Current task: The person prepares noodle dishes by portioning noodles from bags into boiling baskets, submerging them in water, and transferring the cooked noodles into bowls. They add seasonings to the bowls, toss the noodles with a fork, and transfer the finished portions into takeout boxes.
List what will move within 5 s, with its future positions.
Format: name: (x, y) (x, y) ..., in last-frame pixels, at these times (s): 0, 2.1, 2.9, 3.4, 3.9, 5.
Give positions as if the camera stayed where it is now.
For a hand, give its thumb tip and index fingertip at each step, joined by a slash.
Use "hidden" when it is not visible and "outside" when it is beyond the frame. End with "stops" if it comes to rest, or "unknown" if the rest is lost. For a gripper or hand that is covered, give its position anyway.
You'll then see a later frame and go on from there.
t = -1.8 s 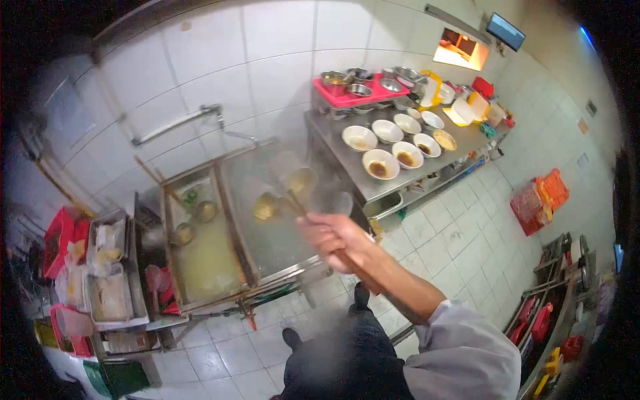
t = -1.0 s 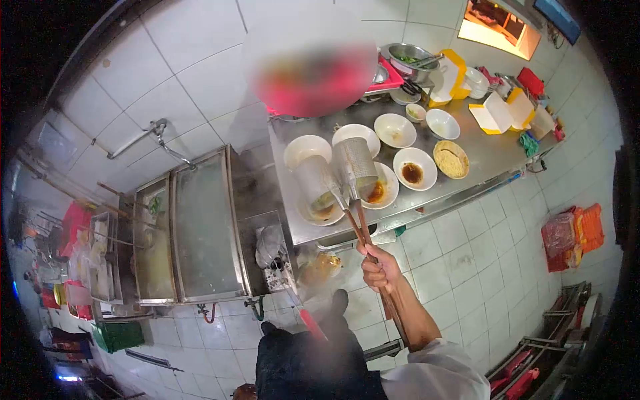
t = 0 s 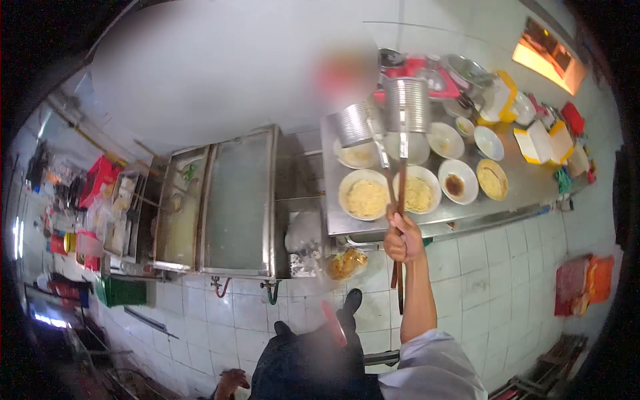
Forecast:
small metal seasoning spoon: (436, 80) (436, 80) (436, 80) (436, 80) hidden (434, 173)
left hand: (236, 369)/(242, 369) (187, 342)/(190, 339) unknown
right hand: (397, 213)/(393, 223) (108, 301)/(110, 303) unknown

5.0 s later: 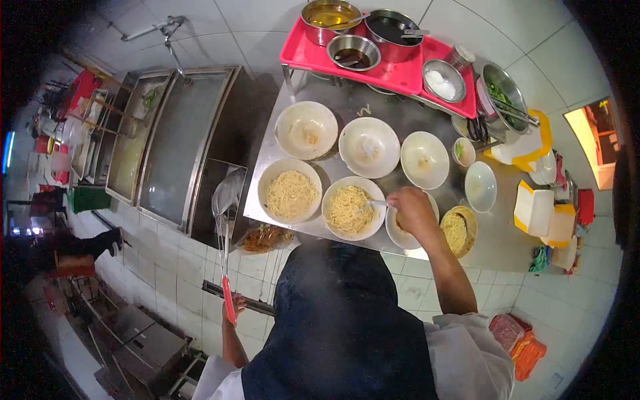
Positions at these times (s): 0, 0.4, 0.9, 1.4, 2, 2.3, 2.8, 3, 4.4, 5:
small metal seasoning spoon: (375, 203) (461, 76) (450, 85) (328, 157) (439, 84) stops
small metal sauce ladle: (412, 34) (412, 34) (412, 34) (414, 34) (415, 35) (411, 33) (408, 33) (408, 39) (392, 180) (387, 205)
left hand: (235, 293)/(239, 291) (247, 305)/(258, 305) (256, 312)/(265, 311) (250, 311)/(258, 310) (260, 313)/(269, 309) (265, 318)/(271, 313) (265, 311)/(272, 309) (258, 311)/(267, 309) (248, 300)/(254, 298) (254, 298)/(258, 297)
right hand: (396, 201)/(393, 201) (478, 78)/(475, 76) (464, 86)/(466, 85) (355, 151)/(350, 148) (441, 33)/(446, 28) (424, 24)/(428, 23) (421, 29)/(424, 26) (424, 32)/(428, 29) (433, 199)/(428, 193) (414, 219)/(413, 212)

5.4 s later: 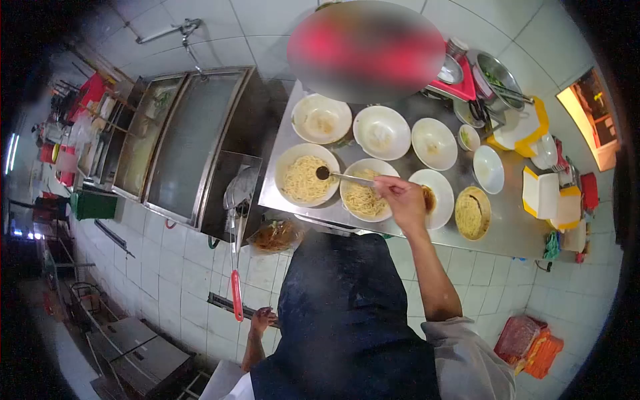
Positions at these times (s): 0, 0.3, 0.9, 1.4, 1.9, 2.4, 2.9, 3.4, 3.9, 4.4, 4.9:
small metal sauce ladle: (345, 177) (336, 163) (380, 173) (443, 66) (412, 25) hidden hidden hidden hidden hidden hidden
metal fork: hidden hidden hidden hidden hidden hidden (413, 96) (476, 167) (515, 216) (487, 265) (462, 298)
left hand: (262, 305)/(270, 304) (267, 308)/(272, 306) (266, 301)/(268, 300) (259, 285)/(267, 286) (271, 303)/(277, 302) (274, 311)/(284, 308) (263, 303)/(276, 301) (330, 289)/(326, 293) (348, 298)/(344, 299) (369, 280)/(370, 285) (347, 82)/(352, 84)
right hand: (379, 184)/(377, 178) (367, 170)/(365, 165) (412, 187)/(409, 180) (456, 83)/(457, 77) (434, 47)/(432, 42) (359, 74)/(361, 81) (414, 97)/(413, 97) (481, 170)/(478, 171) (518, 226)/(517, 224) (499, 276)/(492, 277) (462, 311)/(460, 318)

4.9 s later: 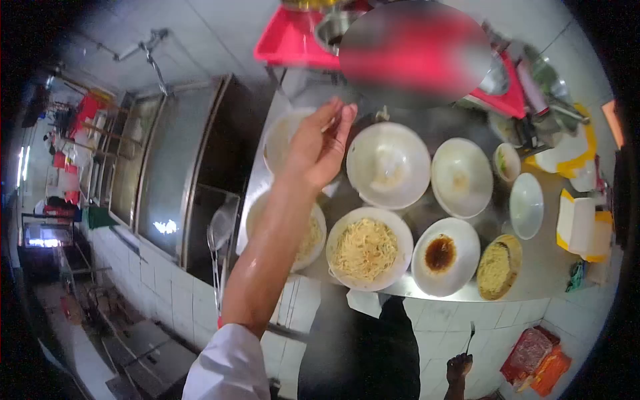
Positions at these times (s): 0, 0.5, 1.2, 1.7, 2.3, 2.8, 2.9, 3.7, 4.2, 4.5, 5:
metal fork: (471, 337) (504, 348) (520, 318) (520, 279) (529, 278) (575, 285) (573, 284) (564, 296) (571, 301) (556, 305) (570, 294)
yellowish bowl of noodles: (499, 267) (499, 267) (499, 267) (499, 267) (510, 278) (534, 276) (539, 278) (545, 285) (543, 286) (544, 290) (539, 286)
left hand: (329, 99)/(341, 98) (342, 86)/(345, 84) (408, 98)/(412, 100) (491, 304)/(475, 277) (506, 283)/(491, 260) (533, 270)/(528, 249) (541, 272)/(535, 251) (554, 272)/(544, 257) (553, 272)/(543, 259) (554, 275)/(545, 264) (548, 271)/(539, 260)
right hand: (468, 351)/(465, 359) (493, 361)/(485, 363) (518, 336)/(515, 335) (526, 291)/(527, 283) (540, 276)/(541, 273) (579, 292)/(583, 287) (576, 293)/(581, 287) (566, 303)/(570, 298) (572, 308)/(576, 305) (562, 307)/(564, 305) (576, 298)/(577, 295)

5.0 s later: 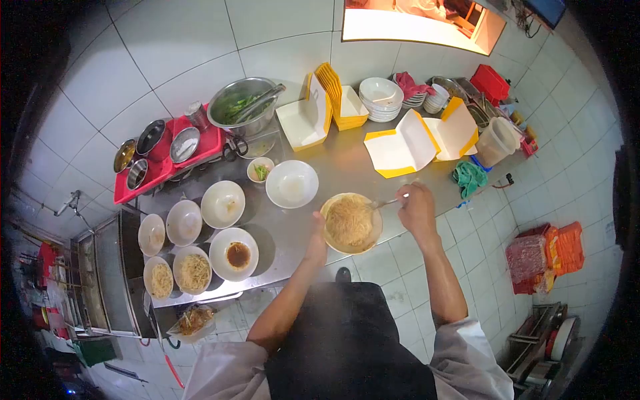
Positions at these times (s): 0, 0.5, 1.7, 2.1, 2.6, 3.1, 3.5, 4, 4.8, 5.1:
metal fork: (386, 202) (379, 207) (369, 214) (373, 205) (371, 204) (382, 184) (369, 200) (378, 177) (384, 180) (359, 221)
yellowish bowl of noodles: (350, 223) (345, 221) (348, 218) (345, 216) stops
left hand: (315, 210)/(329, 206) (313, 209)/(323, 201) (313, 205)/(322, 200) (311, 202)/(320, 195) unknown
right hand: (403, 198)/(399, 195) (394, 212)/(391, 207) (384, 212)/(381, 208) (399, 202)/(393, 198) (396, 201)/(389, 198) (391, 182)/(390, 180) (394, 196)/(390, 193) (409, 183)/(402, 176) (400, 185)/(392, 179) (374, 217)/(371, 213)

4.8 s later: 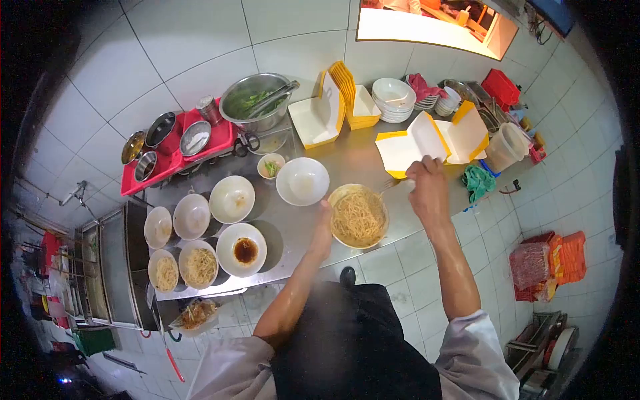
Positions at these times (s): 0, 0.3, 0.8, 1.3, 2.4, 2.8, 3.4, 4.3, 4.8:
metal fork: (396, 182) (369, 222) (393, 190) (393, 194) (375, 211) (384, 196) (347, 208) (365, 191) (462, 158)
yellowish bowl of noodles: (357, 216) (353, 214) hidden hidden (350, 213) (346, 213) (341, 229) (356, 193) (388, 137)
right hand: (411, 187)/(404, 181) (384, 218)/(382, 214) (418, 193)/(411, 188) (409, 199)/(404, 193) (393, 211)/(390, 205) (409, 207)/(403, 202) (365, 203)/(360, 201) (373, 202)/(370, 194) (466, 169)/(463, 168)

